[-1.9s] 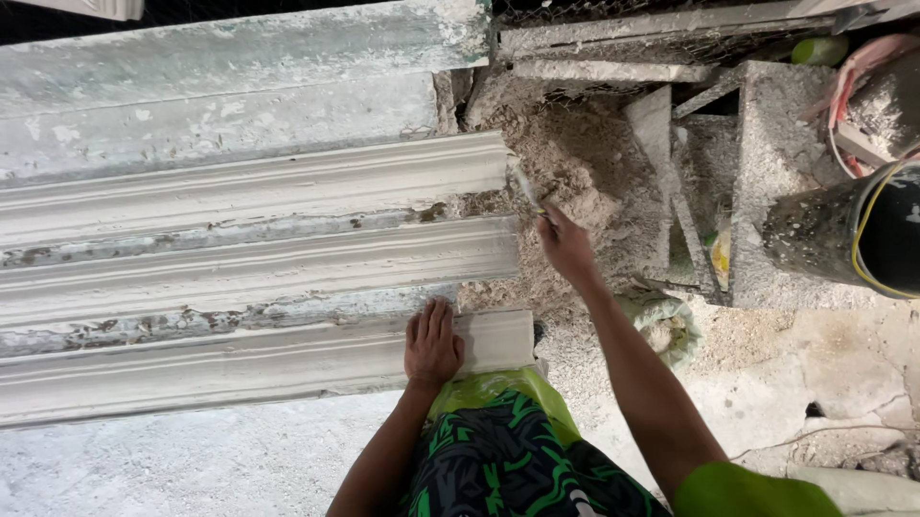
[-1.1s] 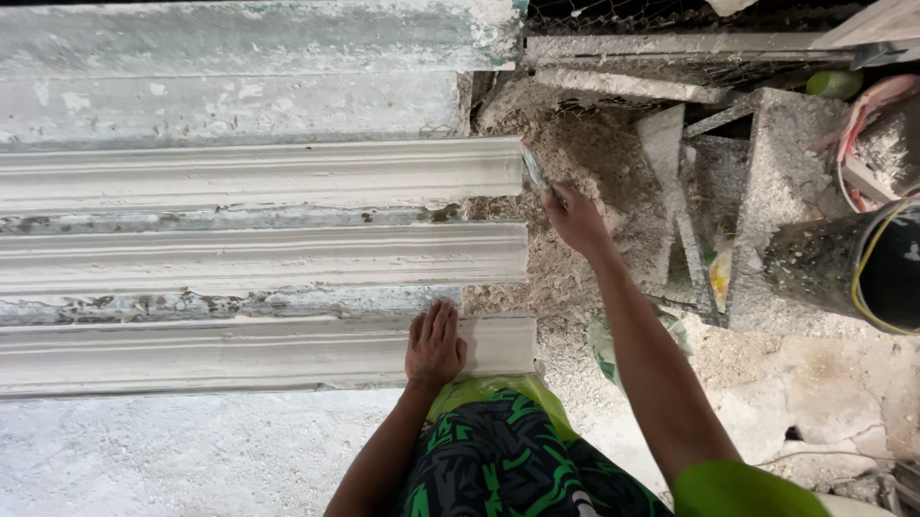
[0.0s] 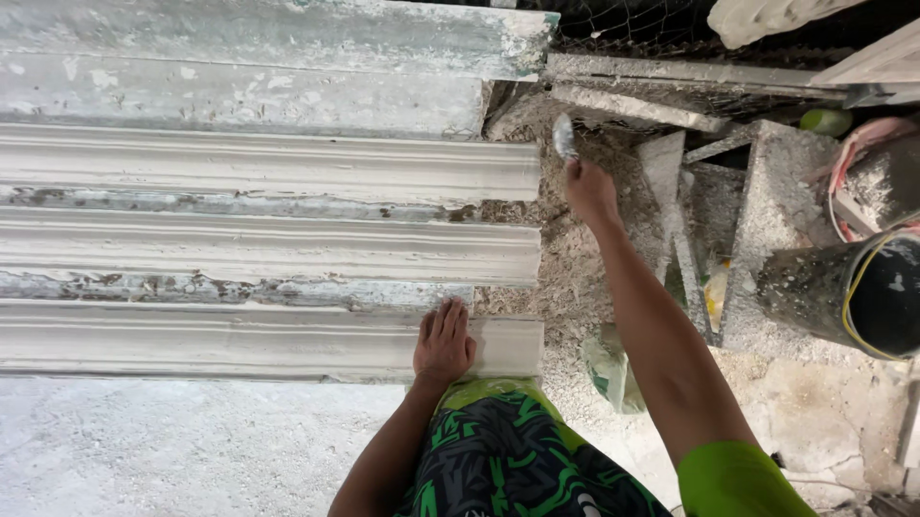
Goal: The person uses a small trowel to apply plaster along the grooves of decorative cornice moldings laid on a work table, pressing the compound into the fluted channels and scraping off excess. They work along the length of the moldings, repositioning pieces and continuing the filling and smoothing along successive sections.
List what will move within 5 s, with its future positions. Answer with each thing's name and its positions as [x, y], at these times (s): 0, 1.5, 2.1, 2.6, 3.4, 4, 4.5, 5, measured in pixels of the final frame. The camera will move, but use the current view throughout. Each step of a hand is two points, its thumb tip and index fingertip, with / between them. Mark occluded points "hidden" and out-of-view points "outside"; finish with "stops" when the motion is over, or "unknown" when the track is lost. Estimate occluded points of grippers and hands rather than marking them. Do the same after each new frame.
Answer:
small metal trowel with purple handle: [569, 155] [586, 371] [308, 459] outside outside outside outside outside
left hand: [468, 332]/[462, 303] [402, 428]/[395, 411] [317, 454]/[336, 455] outside outside outside outside outside
right hand: [571, 151]/[568, 170] [575, 372]/[579, 386] [327, 511]/[317, 469] [186, 508]/[214, 494] outside outside outside outside

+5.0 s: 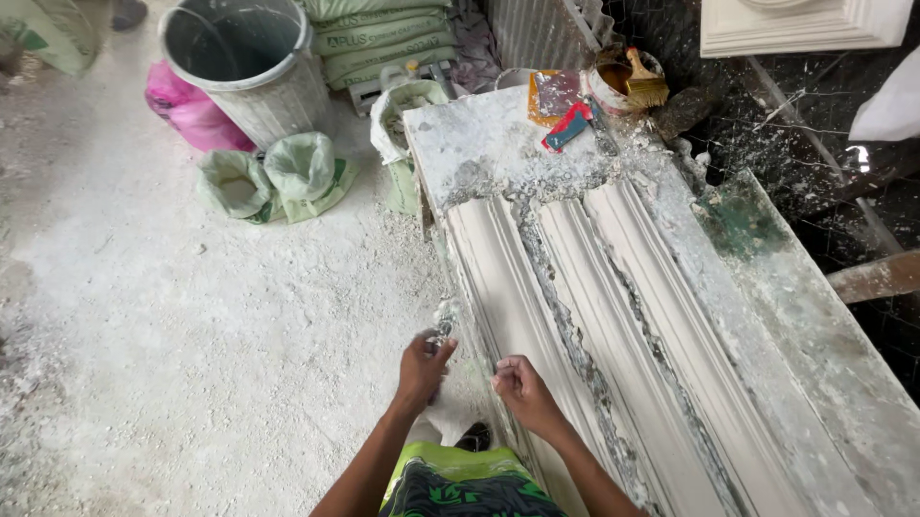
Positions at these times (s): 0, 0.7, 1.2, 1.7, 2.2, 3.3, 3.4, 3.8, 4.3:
small metal trowel with purple handle: [437, 342] [450, 304] [448, 287] [551, 348] [578, 382] [533, 263] [550, 297] [530, 232] [466, 203]
left hand: [452, 342]/[441, 342] [458, 308]/[462, 301] [436, 296]/[438, 295] [515, 325]/[526, 304] [552, 374]/[558, 367] [518, 263]/[515, 264] [531, 296]/[531, 293] [511, 228]/[519, 207] [465, 214]/[465, 188]
right hand: [494, 381]/[499, 370] [531, 394]/[530, 392] [484, 355]/[487, 360] [539, 365]/[555, 341] [579, 400]/[584, 381] [528, 275]/[533, 266] [544, 306]/[551, 288] [525, 240]/[538, 223] [514, 312]/[532, 286]

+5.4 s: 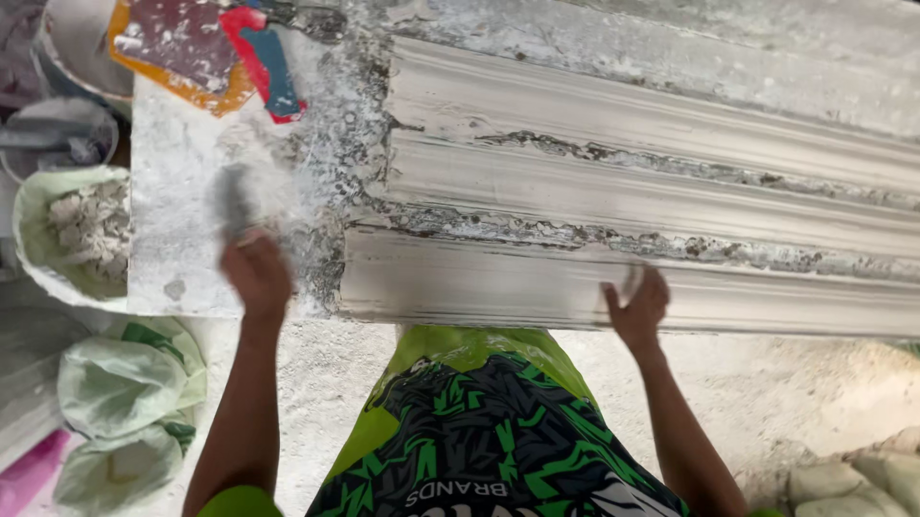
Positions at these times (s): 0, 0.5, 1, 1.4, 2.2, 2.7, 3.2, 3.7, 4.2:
small metal trowel with purple handle: [241, 227] [376, 230] [415, 226] [444, 227] [566, 233] [513, 230] [489, 234] [563, 241] [596, 245]
left hand: [251, 223]/[238, 191] [370, 244]/[384, 229] [395, 237]/[431, 226] [442, 239]/[466, 221] [583, 242]/[575, 235] [507, 237]/[521, 228] [459, 237]/[487, 225] [548, 234]/[568, 235] [585, 241]/[600, 239]
right hand: [600, 278]/[645, 249] [620, 313]/[689, 298] [617, 309]/[686, 296] [615, 307]/[685, 295] [611, 301]/[677, 291] [641, 315]/[685, 294] [652, 312]/[711, 294] [660, 320]/[723, 304] [662, 324]/[723, 308]

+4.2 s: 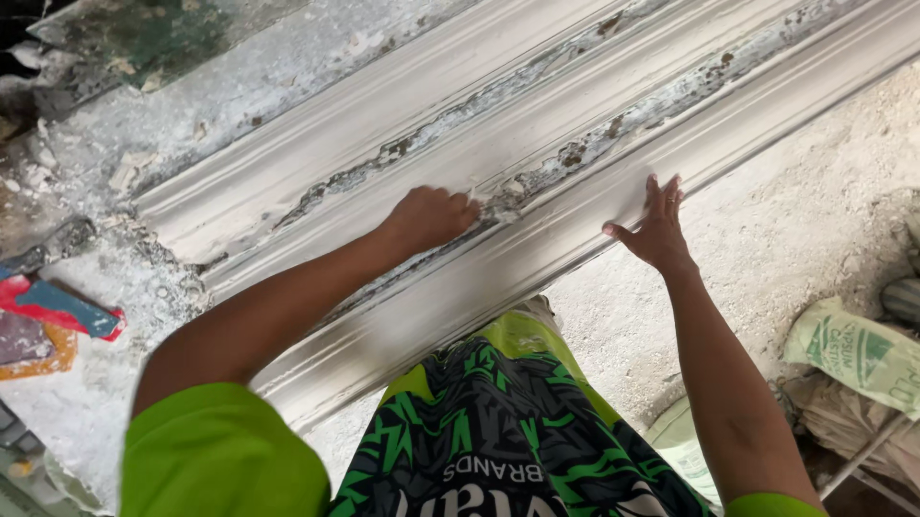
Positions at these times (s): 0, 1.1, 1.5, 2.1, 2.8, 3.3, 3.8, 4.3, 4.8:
small metal trowel with purple handle: [470, 213] [567, 159] [641, 117] [576, 136] [725, 53] [748, 51] [818, 16] [792, 27] outside
left hand: [457, 216]/[470, 203] [558, 162]/[563, 156] [627, 119]/[630, 113] [551, 143]/[578, 126] [707, 58]/[722, 45] [727, 59]/[738, 43] [794, 25]/[804, 11] [768, 36]/[788, 18] outside
right hand: [597, 229]/[654, 168] [587, 233]/[644, 173] [587, 226]/[620, 177] [710, 138]/[769, 90] [717, 143]/[769, 96] [801, 94]/[844, 55] [837, 96]/[868, 65] [900, 51]/outside outside

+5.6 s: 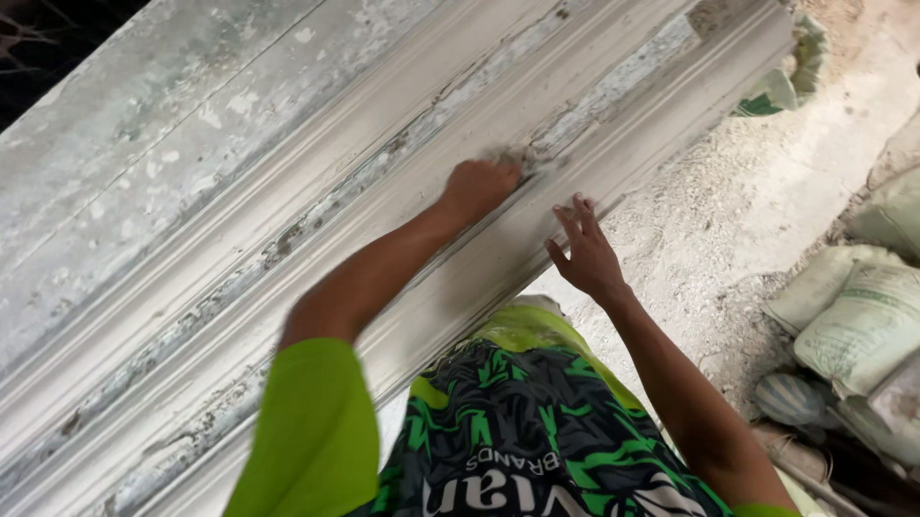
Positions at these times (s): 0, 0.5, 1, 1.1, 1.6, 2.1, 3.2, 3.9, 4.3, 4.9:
small metal trowel with purple handle: [517, 168] [558, 133] [516, 221] [505, 254] [521, 319] [535, 318] [632, 291] [647, 291] [664, 299] [686, 298]
left hand: [510, 178]/[517, 160] [546, 146]/[543, 146] [530, 215]/[510, 202] [518, 263]/[498, 260] [517, 311]/[515, 313] [542, 309]/[535, 309] [641, 281]/[631, 285] [664, 282]/[642, 293] [680, 289]/[660, 298] [703, 291]/[679, 298]
right hand: [548, 242]/[557, 207] [580, 225]/[574, 210] [563, 183]/[555, 185] [544, 197]/[533, 198] [552, 267]/[539, 270] [579, 260]/[565, 261] [625, 203]/[611, 214] [636, 194]/[622, 200] [651, 205]/[641, 206] [669, 200]/[667, 210]

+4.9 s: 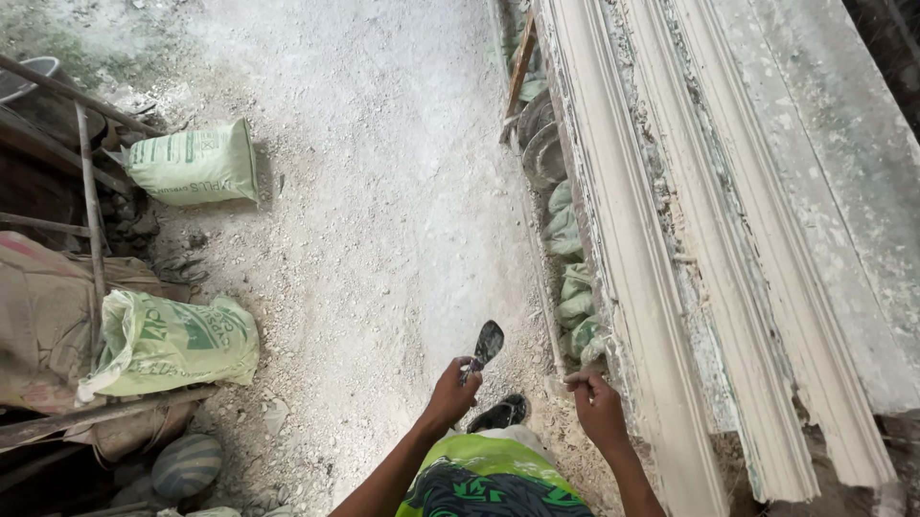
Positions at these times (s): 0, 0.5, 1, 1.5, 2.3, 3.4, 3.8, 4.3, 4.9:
small metal trowel with purple handle: [476, 363] [491, 379] [537, 424] [515, 460] [529, 405] [536, 330] [567, 317] [572, 314] [587, 302]
left hand: [479, 376]/[474, 363] [493, 393]/[489, 377] [541, 440]/[534, 419] [519, 478]/[508, 454] [531, 421]/[522, 400] [534, 339]/[532, 332] [561, 323]/[565, 316] [565, 313]/[557, 316] [580, 301]/[572, 292]
right hand: [579, 384]/[569, 381] [606, 415]/[600, 412] [671, 479]/[668, 471] [640, 455]/[640, 437] [661, 380]/[661, 362] [650, 351]/[661, 325] [649, 351]/[659, 328] [648, 353]/[658, 331] [647, 360]/[658, 338]

